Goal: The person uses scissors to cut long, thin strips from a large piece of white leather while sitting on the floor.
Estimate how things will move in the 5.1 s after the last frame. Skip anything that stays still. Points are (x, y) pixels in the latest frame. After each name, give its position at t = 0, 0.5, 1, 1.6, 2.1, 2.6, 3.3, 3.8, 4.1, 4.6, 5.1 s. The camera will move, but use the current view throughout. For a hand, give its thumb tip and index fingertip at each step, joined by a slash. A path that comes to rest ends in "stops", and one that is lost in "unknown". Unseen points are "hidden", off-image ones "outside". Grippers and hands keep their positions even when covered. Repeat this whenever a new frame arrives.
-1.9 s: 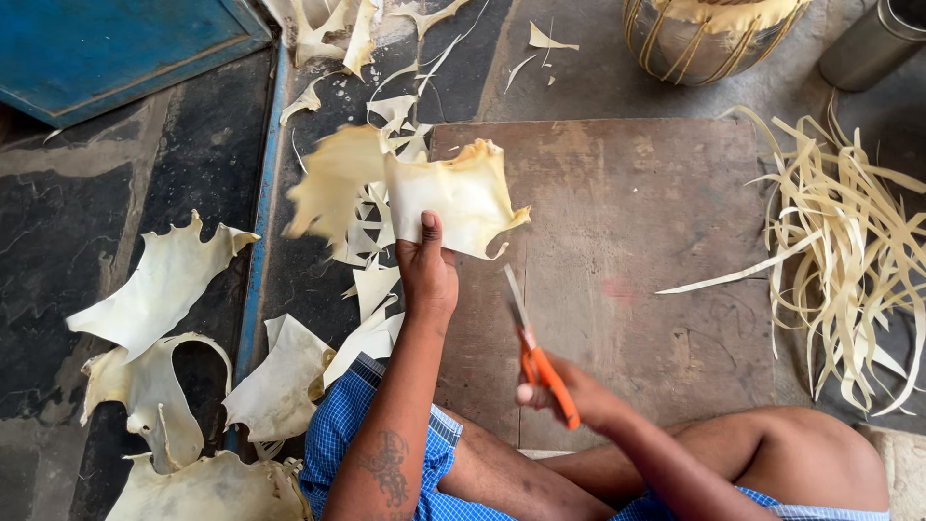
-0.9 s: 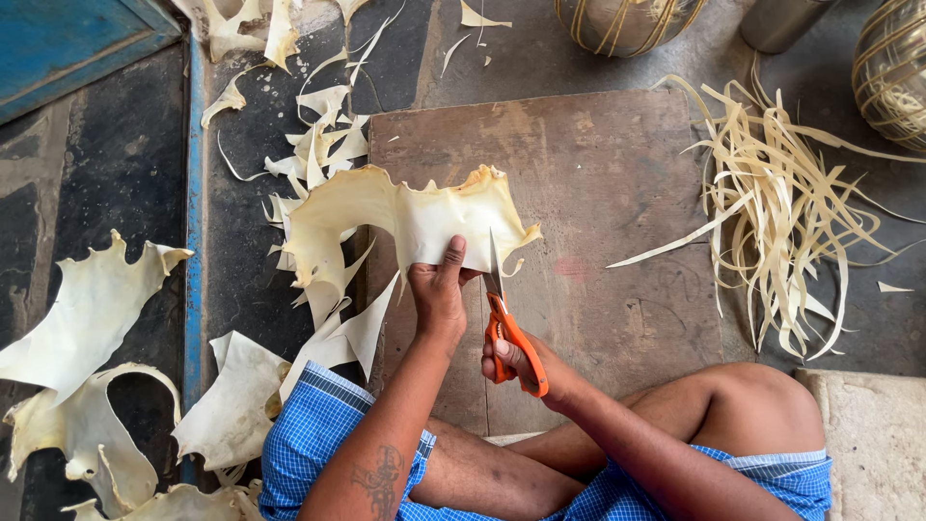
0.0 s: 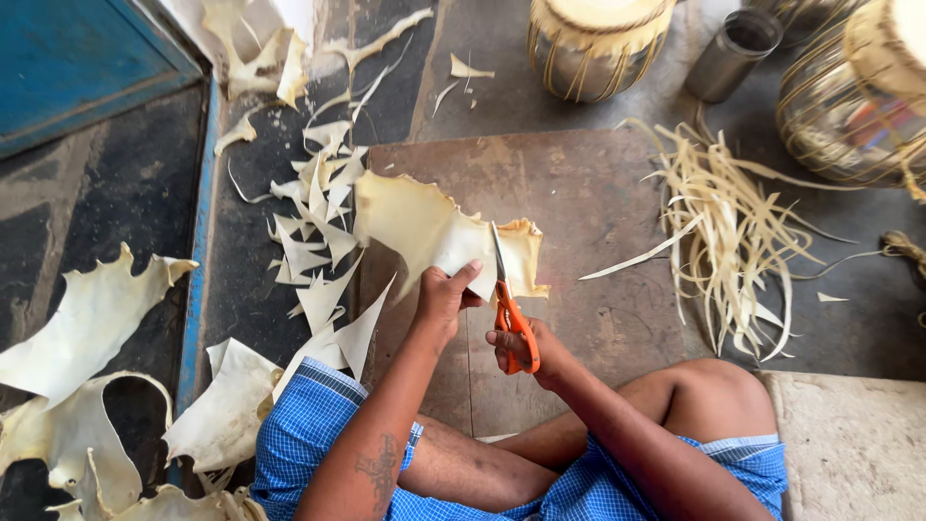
orange-handled scissors: (506, 307) (540, 289) (539, 285) (542, 286) (542, 289) (503, 312) (502, 304) (502, 307) (506, 303) (513, 304) (505, 306)
large white leather piece: (441, 234) (489, 230) (480, 230) (480, 230) (485, 231) (435, 210) (437, 217) (440, 210) (444, 211) (457, 210) (433, 195)
left hand: (479, 263)/(479, 277) (380, 389)/(375, 384) (357, 445)/(345, 433) (371, 451)/(348, 431) (468, 368)/(443, 325) (455, 248)/(453, 249) (436, 252)/(432, 220) (444, 259)/(445, 229) (452, 267)/(454, 238) (442, 255)/(453, 245) (459, 257)/(452, 237)
right hand: (489, 334)/(494, 337) (521, 306)/(529, 313) (518, 309)/(525, 315) (525, 310)/(531, 316) (522, 315)/(528, 322) (486, 339)/(499, 345) (493, 330)/(488, 337) (496, 337)/(490, 338) (493, 333)/(493, 338) (515, 343)/(515, 340) (497, 331)/(498, 343)

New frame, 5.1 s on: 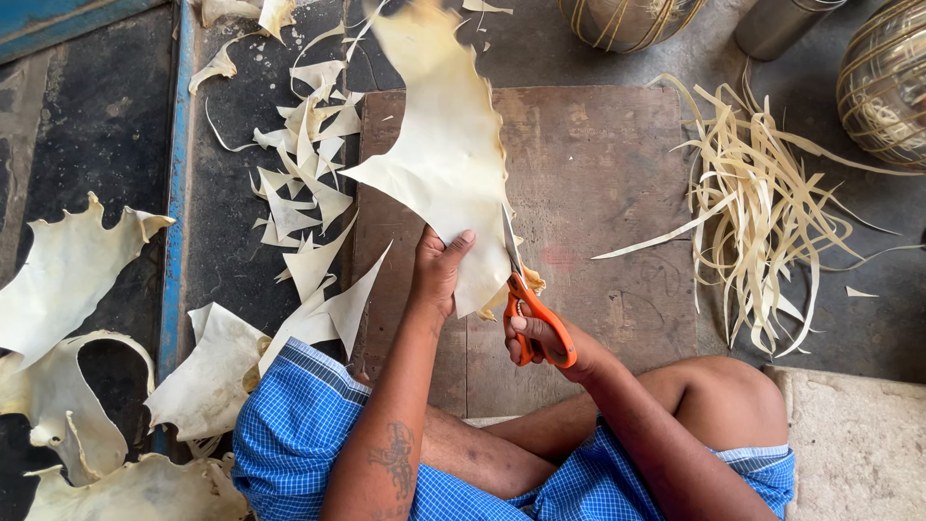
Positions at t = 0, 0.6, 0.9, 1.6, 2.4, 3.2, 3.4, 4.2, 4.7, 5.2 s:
orange-handled scissors: (521, 292) (527, 297) (536, 295) (556, 294) (595, 308) (533, 289) (530, 286) (543, 311) (527, 275) (545, 270)
large white leather piece: (446, 162) (451, 164) (466, 186) (488, 189) (483, 214) (450, 213) (444, 201) (447, 207) (460, 228) (482, 252)
left hand: (473, 235)/(465, 211) (484, 242)/(474, 218) (493, 250)/(486, 227) (521, 270)/(517, 243) (404, 237)/(374, 207) (402, 160)/(388, 170) (404, 153)/(390, 164) (404, 160)/(395, 173) (427, 168)/(418, 176) (454, 184)/(447, 185)
right hand: (511, 321)/(511, 331) (510, 319)/(508, 327) (513, 310)/(503, 306) (533, 292)/(523, 284) (554, 315)/(543, 293) (521, 318)/(510, 313) (511, 301)/(502, 302) (507, 311)/(504, 289) (510, 304)/(506, 277) (522, 282)/(516, 284)

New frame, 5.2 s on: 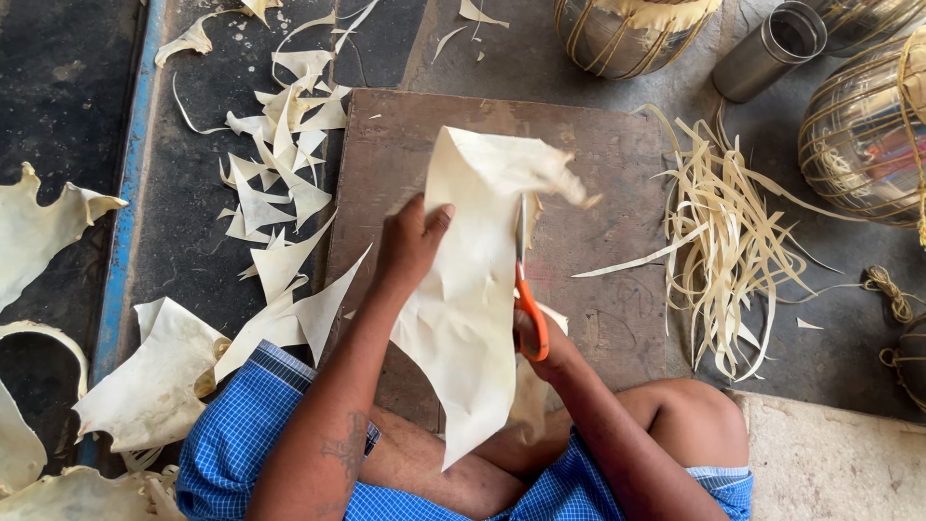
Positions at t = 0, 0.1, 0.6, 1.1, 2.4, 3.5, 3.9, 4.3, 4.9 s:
orange-handled scissors: (525, 294) (528, 293) (530, 285) (513, 290) (541, 274) (563, 289) (575, 298) (567, 309) (656, 274)
large white leather piece: (470, 275) (472, 281) (476, 290) (446, 264) (460, 318) (418, 295) (434, 315) (422, 330) (477, 354)
long ragged leather offcut: hidden hidden hidden hidden (565, 405) (565, 405) (606, 455) (661, 497) (661, 497)
left hand: (448, 203)/(437, 202) (452, 206)/(438, 208) (461, 220)/(445, 213) (419, 159)/(406, 183) (477, 212)/(449, 230) (512, 218)/(487, 210) (526, 246)/(493, 243) (509, 270)/(481, 268) (574, 262)/(557, 272)
right hand: (503, 305)/(494, 305) (510, 306)/(500, 299) (513, 306)/(506, 295) (502, 328)/(505, 322) (519, 308)/(523, 302) (543, 334)/(551, 326) (556, 345)/(550, 327) (554, 365)/(556, 335) (610, 324)/(610, 261)

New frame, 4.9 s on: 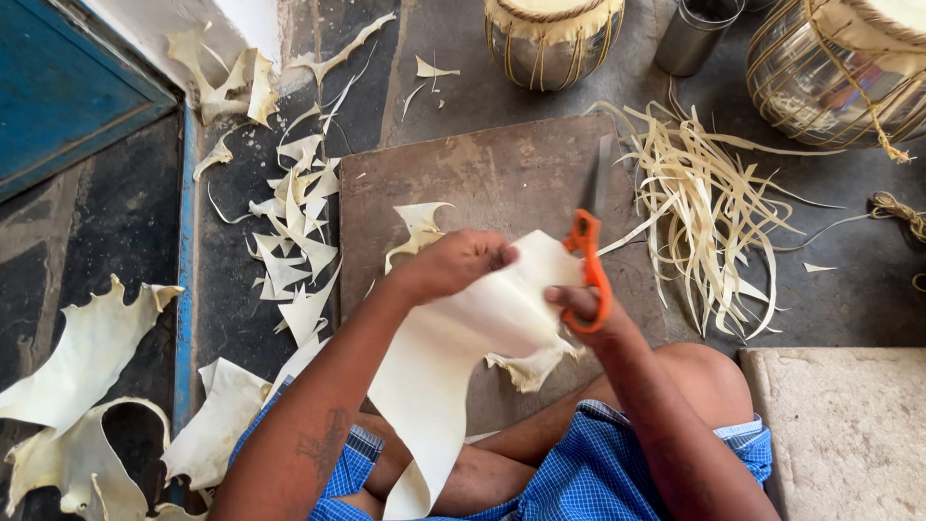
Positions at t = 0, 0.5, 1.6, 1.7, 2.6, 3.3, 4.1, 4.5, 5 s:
orange-handled scissors: (587, 246) (696, 253) (578, 237) (548, 249) (523, 268) (511, 318) (535, 287) (487, 306) (480, 307)
large white leather piece: (449, 340) (586, 400) (472, 267) (470, 263) (447, 251) (473, 251) (498, 253) (413, 198) (431, 216)
long ragged leather offcut: (514, 362) (471, 339) (304, 69) (312, 73) (267, 96) stops
left hand: (503, 248)/(506, 263) (445, 337)/(440, 333) (437, 275)/(444, 272) (431, 269)/(438, 266) (388, 248)/(412, 253) (468, 289)/(479, 286) (475, 289)/(465, 269) (423, 253)/(408, 231) (433, 260)/(421, 235)
right hand: (554, 294)/(553, 246) (664, 337)/(652, 319) (552, 252)/(550, 256) (522, 275)/(523, 273) (502, 306)/(506, 293) (494, 330)/(486, 317) (498, 293)/(504, 277) (469, 325)/(480, 324) (463, 334)/(479, 333)

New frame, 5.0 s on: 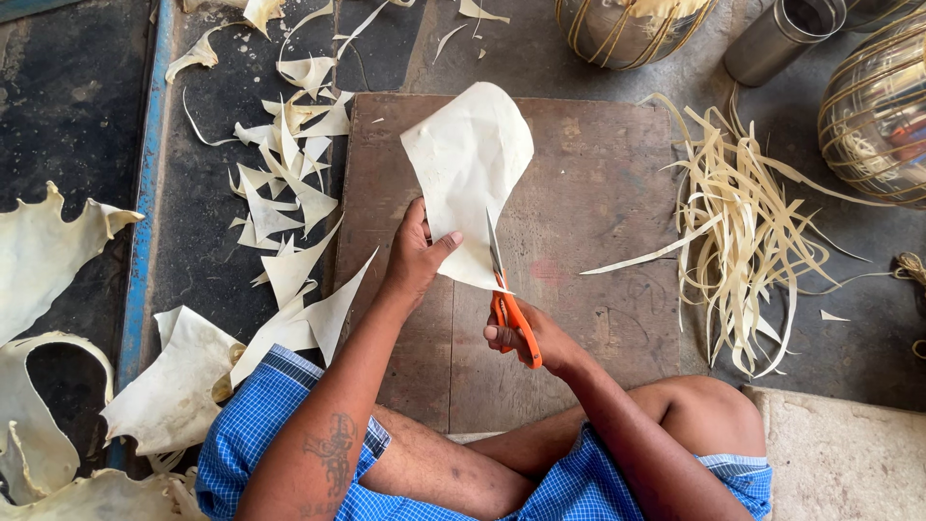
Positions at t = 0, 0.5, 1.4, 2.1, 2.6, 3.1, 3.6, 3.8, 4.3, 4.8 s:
orange-handled scissors: (503, 297) (503, 294) (519, 281) (539, 264) (508, 282) (518, 280) (531, 278) (534, 281) (533, 300) (531, 289)
large white leather piece: (467, 181) (458, 184) (486, 201) (508, 225) (469, 260) (476, 261) (493, 276) (495, 279) (487, 294) (493, 309)
left hand: (461, 236)/(449, 202) (462, 239)/(450, 209) (481, 261)/(478, 232) (498, 289)/(498, 257) (455, 231)/(450, 208) (475, 249)/(468, 216) (493, 267)/(489, 235) (473, 241)/(477, 228) (475, 248)/(472, 226) (494, 264)/(492, 242)
right hand: (484, 327)/(494, 322) (495, 330)/(490, 330) (501, 311)/(499, 309) (527, 293)/(521, 272) (503, 325)/(505, 324) (512, 301)/(496, 305) (513, 306)/(504, 294) (520, 313)/(507, 300) (512, 322)/(503, 307) (510, 315)/(503, 303)

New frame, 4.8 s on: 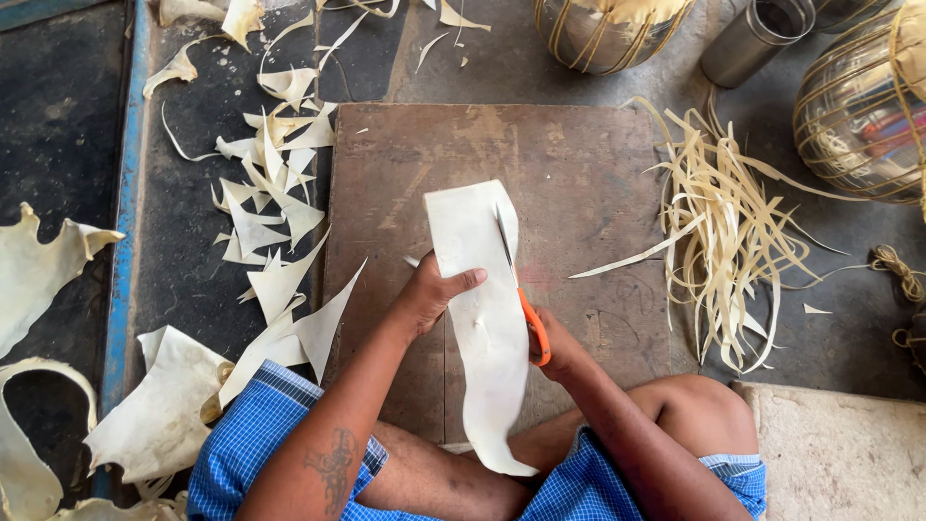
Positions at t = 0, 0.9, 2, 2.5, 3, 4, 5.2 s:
orange-handled scissors: (521, 297) (506, 309) (517, 289) (514, 286) (546, 262) (657, 239) (491, 312)
large white leather piece: (485, 318) (464, 325) (475, 364) (457, 364) (440, 358) (478, 321) (401, 232)
left hand: (484, 274)/(481, 252) (444, 236)/(443, 214) (483, 280)/(483, 256) (476, 284)/(480, 257) (424, 260)/(419, 238) (531, 324)/(528, 314) (409, 217)/(405, 200)
right hand: (501, 324)/(494, 311) (497, 345)/(487, 335) (504, 323)/(495, 313) (497, 320)/(494, 307) (518, 288)/(520, 284) (584, 280)/(595, 258) (477, 331)/(491, 315)

